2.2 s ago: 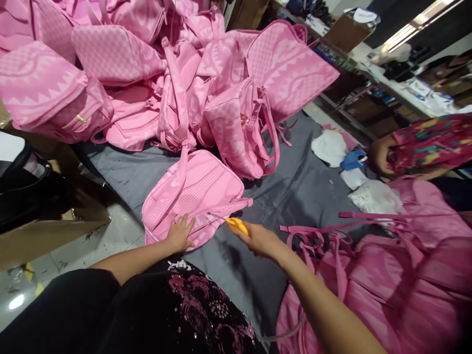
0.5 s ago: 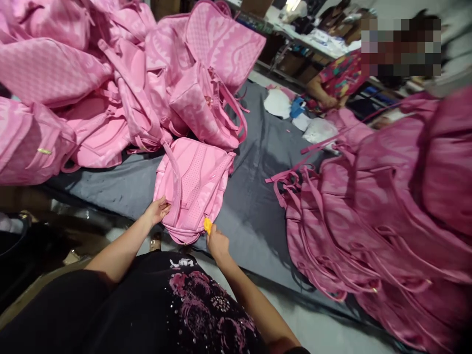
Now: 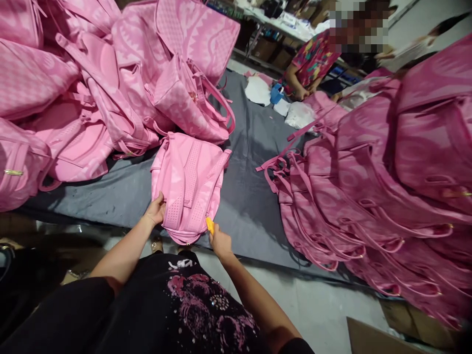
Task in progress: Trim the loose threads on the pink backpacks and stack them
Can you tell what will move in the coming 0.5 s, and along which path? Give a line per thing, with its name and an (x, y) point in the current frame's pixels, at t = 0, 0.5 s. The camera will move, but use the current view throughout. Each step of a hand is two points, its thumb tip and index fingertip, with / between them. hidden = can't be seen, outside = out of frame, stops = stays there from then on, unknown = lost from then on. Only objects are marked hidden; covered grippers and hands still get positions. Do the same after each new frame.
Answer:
yellow air blow gun: (210, 226) (214, 240)
right hand: (211, 233)/(213, 229) (215, 246)/(218, 243)

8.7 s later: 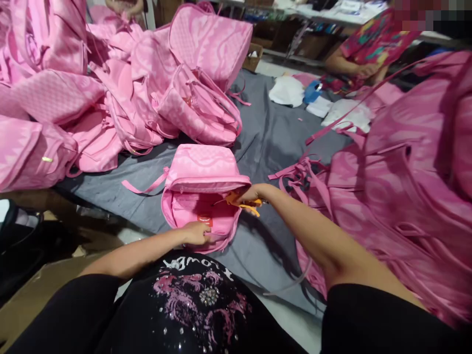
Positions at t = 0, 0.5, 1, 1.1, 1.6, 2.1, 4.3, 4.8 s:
yellow air blow gun: (245, 204) (227, 202) (211, 202) (217, 208) (211, 206) (202, 195) (270, 201) (268, 187)
pink patterned backpack: (203, 195) (196, 171) (200, 164) (202, 163) (210, 169) (208, 165) (276, 148) (265, 132)
pink patterned backpack: (201, 106) (201, 106) (201, 106) (201, 106) (201, 106) (201, 106) (198, 112) (182, 157)
left hand: (216, 247)/(211, 242) (192, 223)/(211, 202) (214, 158)/(205, 162) (212, 157)/(203, 160) (217, 150)/(207, 151) (221, 165)/(212, 166) (212, 132)/(216, 128) (151, 157)/(162, 156)
right hand: (235, 207)/(243, 217) (215, 216)/(215, 211) (210, 200)/(204, 204) (218, 205)/(205, 205) (212, 202)/(204, 207) (200, 197)/(203, 199) (264, 197)/(268, 198) (259, 182)/(266, 184)

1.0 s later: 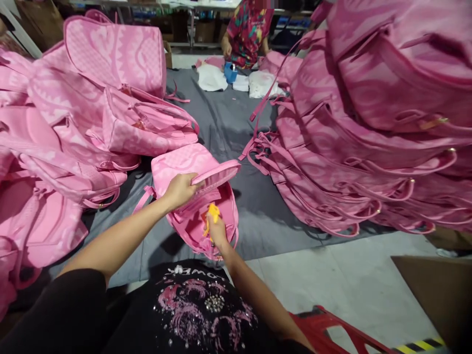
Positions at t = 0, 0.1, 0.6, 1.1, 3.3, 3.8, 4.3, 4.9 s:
yellow air blow gun: (212, 214) (221, 217) (217, 220) (200, 212) (254, 183) (245, 171) (245, 179) (216, 173)
pink patterned backpack: (198, 197) (198, 194) (205, 192) (205, 192) (240, 141) (224, 128) stops
pink patterned backpack: (147, 123) (147, 123) (147, 123) (147, 123) (150, 131) (160, 182) (170, 195) (187, 216)
left hand: (203, 180)/(196, 187) (200, 179)/(192, 186) (201, 171)/(190, 175) (213, 184)/(204, 188) (176, 147)/(178, 141) (129, 206)/(140, 197) unknown
right hand: (212, 214)/(206, 219) (221, 214)/(208, 220) (216, 216)/(210, 224) (199, 215)/(202, 215) (247, 183)/(251, 181) (236, 171)/(242, 170) (238, 177)/(240, 182) (214, 182)/(218, 184)

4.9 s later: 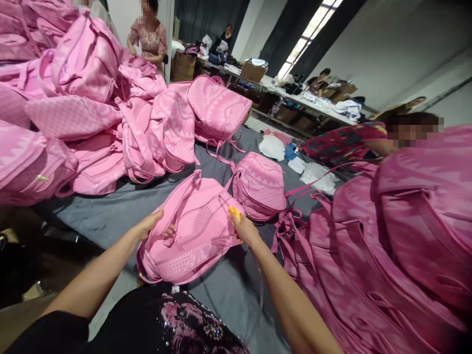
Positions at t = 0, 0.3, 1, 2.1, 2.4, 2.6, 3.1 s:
yellow air blow gun: (235, 213) (205, 227) (271, 250) (218, 306) (208, 279) (210, 277) hidden
pink patterned backpack: (188, 231) (189, 229) (191, 226) (201, 228) (200, 226) (201, 225) (197, 226)
right hand: (229, 219)/(230, 225) (204, 224)/(209, 226) (264, 256)/(264, 258) (217, 310)/(221, 304) (205, 287)/(213, 277) (207, 285)/(215, 275) unknown

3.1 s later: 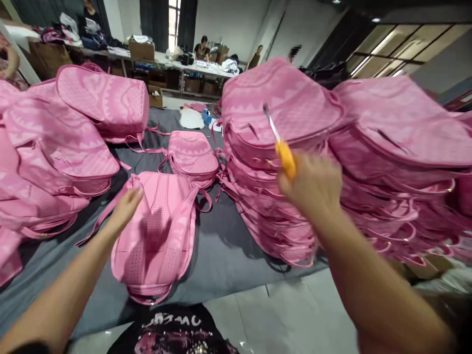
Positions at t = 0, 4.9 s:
stack of pink backpacks: (273, 162) (311, 159)

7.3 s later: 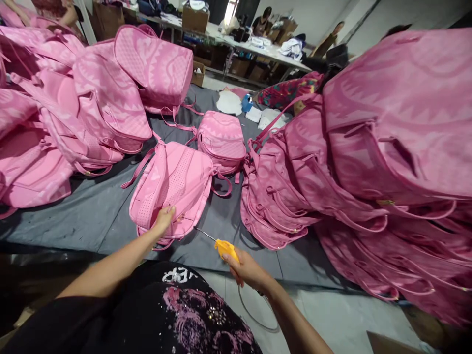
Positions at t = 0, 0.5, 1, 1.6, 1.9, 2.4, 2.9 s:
yellow air blow gun: (226, 251) (210, 256) (188, 231) (191, 234) (193, 241) (195, 283) (176, 254)
left hand: (176, 207)/(180, 206) (153, 205)/(148, 200) (145, 200)/(149, 203) (136, 191)/(148, 195) (136, 192)/(149, 196) (150, 192)/(159, 196) (166, 229)/(175, 213)
right hand: (224, 248)/(220, 243) (212, 260)/(214, 258) (190, 240)/(194, 232) (192, 241)/(195, 235) (195, 249)/(197, 244) (193, 284)/(194, 279) (177, 262)/(179, 258)

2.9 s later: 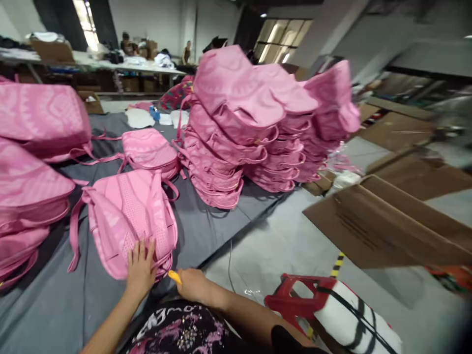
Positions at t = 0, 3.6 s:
yellow air blow gun: (175, 277) (173, 244)
pink patterned backpack: (133, 222) (130, 232)
left hand: (151, 266)/(150, 244) (136, 217)/(136, 226)
right hand: (179, 283)/(179, 278) (174, 241)/(173, 256)

